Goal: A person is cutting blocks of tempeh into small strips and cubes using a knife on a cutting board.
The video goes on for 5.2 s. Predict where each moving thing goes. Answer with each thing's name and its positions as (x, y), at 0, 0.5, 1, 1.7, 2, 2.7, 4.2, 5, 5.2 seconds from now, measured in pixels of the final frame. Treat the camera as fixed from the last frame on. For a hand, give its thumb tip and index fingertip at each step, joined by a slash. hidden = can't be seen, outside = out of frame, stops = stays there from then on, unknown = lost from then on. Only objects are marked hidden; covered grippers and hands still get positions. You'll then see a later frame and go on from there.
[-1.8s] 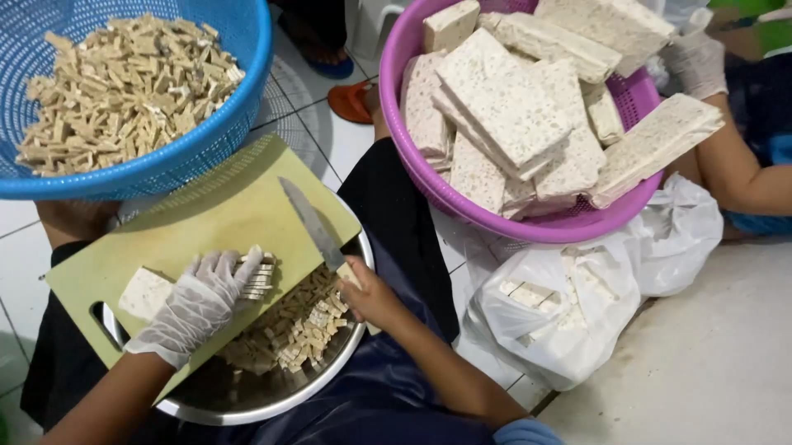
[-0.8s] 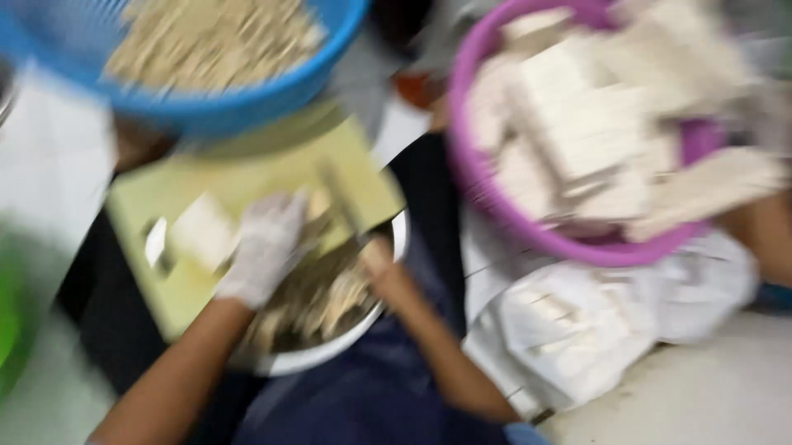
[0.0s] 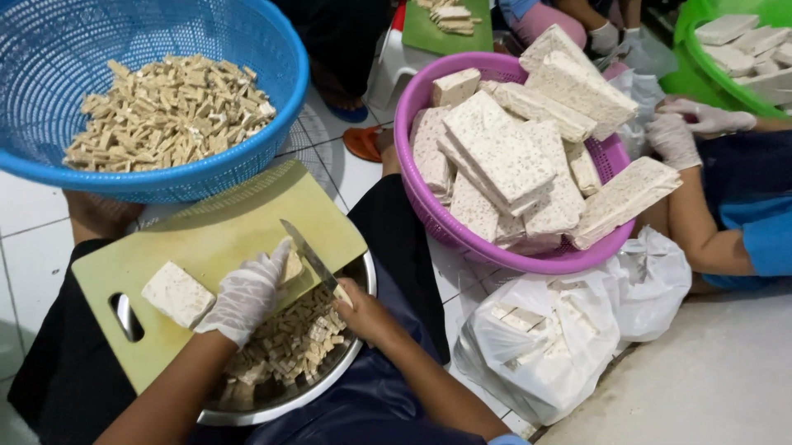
knife with cream handle: (317, 265) (320, 253) (299, 272) (308, 261) (301, 273) (276, 264) (270, 274) stops
sliced tempeh stack: (285, 267) (281, 271) (277, 273) (275, 270) (276, 273) (272, 277) (265, 280) (273, 275) (271, 273)
left hand: (285, 299)/(293, 244) (286, 295)/(274, 250) (279, 299)/(271, 257) (286, 289)/(268, 268) (292, 299)/(265, 242) (265, 293)/(254, 279) (275, 314)/(242, 260) (272, 306)/(249, 286) (267, 304)/(245, 286)
right hand: (337, 303)/(334, 283) (339, 294)/(342, 274) (320, 312)/(318, 292) (324, 298)/(323, 276) (324, 306)/(319, 282) (307, 300)/(308, 283) (296, 309)/(298, 291) (296, 311)/(296, 294) (299, 306)/(300, 289)

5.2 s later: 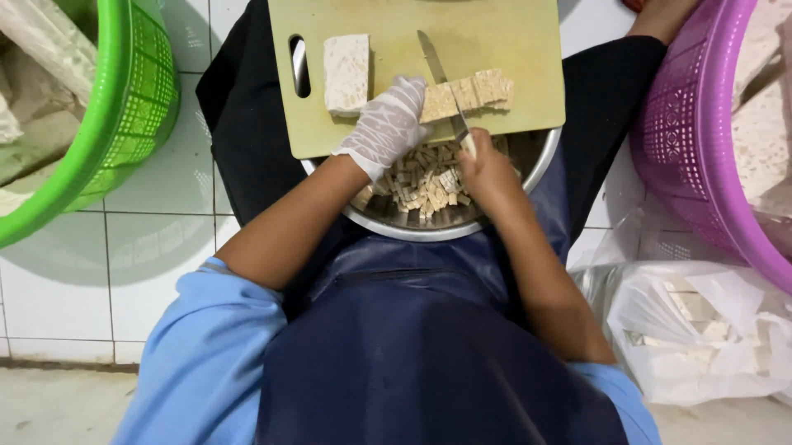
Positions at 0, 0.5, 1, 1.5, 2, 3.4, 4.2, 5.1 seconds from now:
knife with cream handle: (448, 96) (435, 99) (435, 94) (433, 94) (426, 94) (411, 112) (522, 115) (464, 94)
sliced tempeh stack: (450, 96) (444, 102) (446, 98) (445, 100) (444, 99) (443, 102) (474, 115) hidden
white tempeh block: (346, 74) (346, 74) (346, 74) (346, 74) (346, 74) (346, 74) (346, 74) (414, 80)
left hand: (429, 130)/(417, 98) (408, 100)/(413, 101) (411, 104)/(409, 92) (408, 105)/(406, 100) (415, 100)/(405, 95) (402, 107)/(401, 106) (466, 122)/(469, 92) (394, 76)/(391, 51)
right hand: (464, 152)/(470, 133) (451, 158)/(457, 141) (447, 158)/(455, 138) (446, 158)/(453, 141) (437, 157)/(445, 139) (423, 168)/(430, 151) (547, 172)/(546, 142) (474, 156)/(484, 134)

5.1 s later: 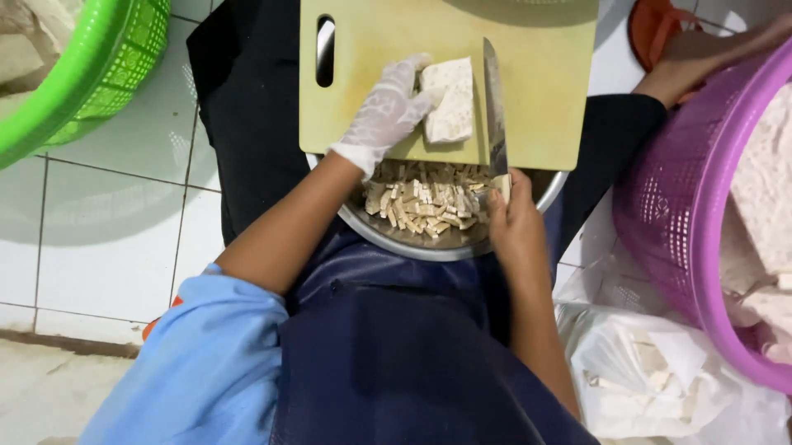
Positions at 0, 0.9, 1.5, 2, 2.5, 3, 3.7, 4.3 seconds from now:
knife with cream handle: (497, 129) (464, 115) (466, 106) (463, 107) stops
right hand: (496, 194)/(507, 172) (461, 173)/(470, 157) (465, 178)/(479, 163) (465, 176)/(477, 159) (450, 165)/(459, 148) (451, 174)/(463, 161) (456, 185)/(468, 167) (457, 175)/(465, 156)

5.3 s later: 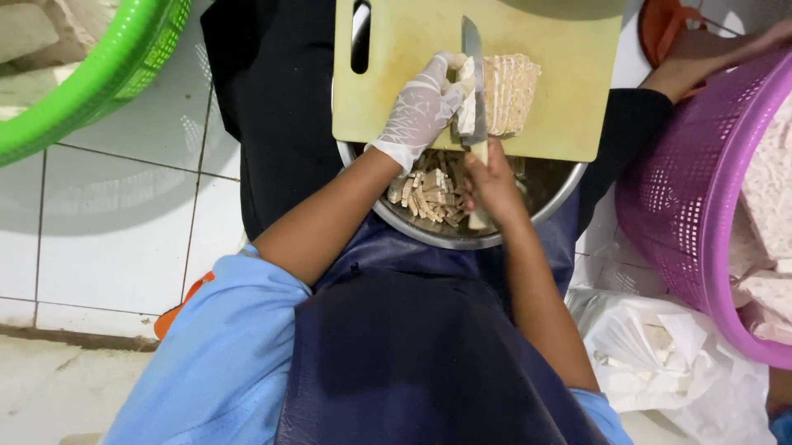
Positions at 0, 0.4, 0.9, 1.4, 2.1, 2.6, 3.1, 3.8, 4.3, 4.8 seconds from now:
knife with cream handle: (478, 106) (484, 125) (481, 118) (481, 120) (480, 105) (471, 97) (481, 127) (589, 132) (618, 160) (595, 151)
white tempeh block: (495, 95) (500, 96) (500, 94) (499, 95) (502, 97) (503, 97) (510, 100) (538, 105) (504, 118) (518, 120)
left hand: (469, 81)/(470, 74) (470, 80)/(471, 70) (471, 82)/(471, 83) (478, 92)/(468, 90) (476, 96)/(463, 99) (470, 99)/(462, 101) (476, 100)/(469, 98) (488, 95)/(544, 75) (500, 94)/(524, 94) (518, 126)/(525, 101)
right hand: (468, 151)/(468, 141) (482, 194)/(488, 176) (472, 186)/(485, 166) (471, 188)/(481, 169) (476, 161)/(487, 146) (463, 160)/(472, 150) (475, 197)/(487, 177) (569, 192)/(584, 159) (594, 209)/(610, 183) (572, 206)/(589, 177)

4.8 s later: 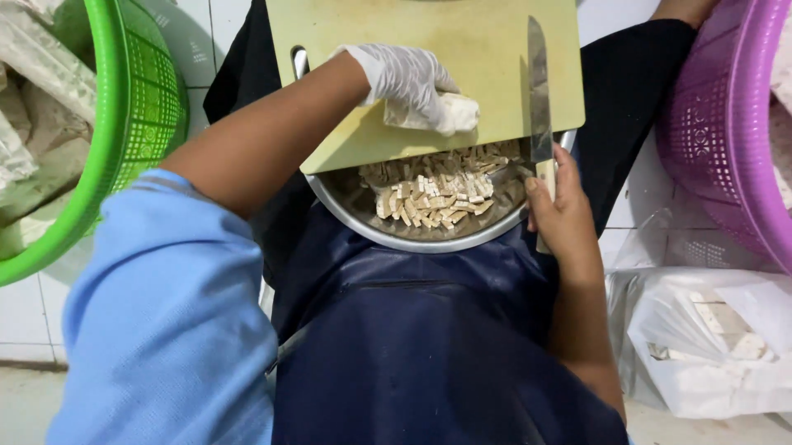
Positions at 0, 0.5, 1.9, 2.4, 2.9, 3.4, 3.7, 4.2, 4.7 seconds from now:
knife with cream handle: (541, 116) (498, 119) (491, 115) (498, 107) (480, 100) (464, 101) (461, 98) (459, 92) (454, 94)
white tempeh block: (433, 112) (431, 106) (435, 119) (437, 104) (439, 101) (439, 101) (445, 100) (445, 102) (453, 100)
left hand: (435, 118)/(446, 90) (413, 52)/(376, 4) (401, 71)/(356, 42) (414, 144)/(442, 50) (437, 140)/(421, 95) (435, 137)/(422, 94) (438, 135)/(424, 97) (426, 131)/(415, 102) (429, 132)/(419, 98)
right hand: (532, 181)/(547, 145) (496, 182)/(509, 146) (489, 174)/(501, 139) (500, 172)/(509, 151) (488, 171)/(500, 144) (474, 160)/(481, 142) (469, 161)/(480, 140) (471, 158)/(480, 136) (465, 164)/(473, 141)

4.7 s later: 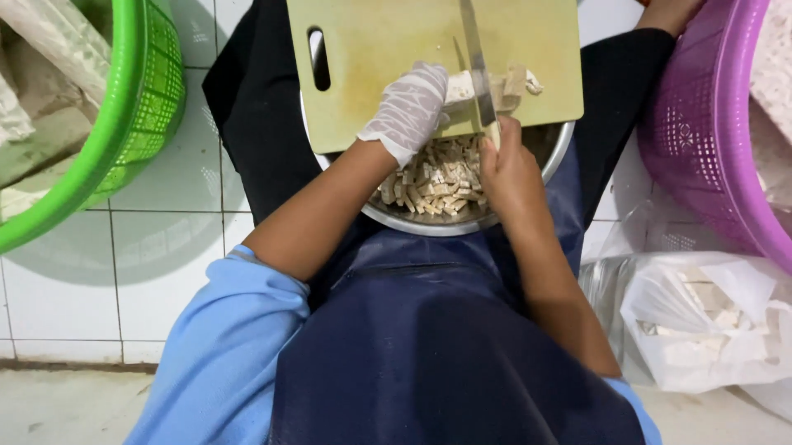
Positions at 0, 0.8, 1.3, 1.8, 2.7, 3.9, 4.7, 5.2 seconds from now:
knife with cream handle: (480, 77) (455, 80) (450, 80) (452, 83) (444, 89) (430, 90) (488, 89) (480, 122)
white tempeh block: (468, 89) (462, 95) (463, 94) (466, 92) (468, 93) (462, 97) (468, 95) (471, 150)
left hand: (441, 120)/(432, 86) (431, 93)/(427, 96) (427, 92)/(421, 97) (422, 96)/(420, 91) (424, 97)/(418, 89) (424, 90)/(419, 95) (433, 91)/(418, 64) (479, 147)/(482, 114)
right hand: (488, 144)/(494, 123) (462, 147)/(471, 128) (461, 147)/(467, 128) (464, 149)/(471, 127) (456, 154)/(463, 133) (439, 152)/(446, 135) (504, 148)/(505, 126) (522, 160)/(519, 137)

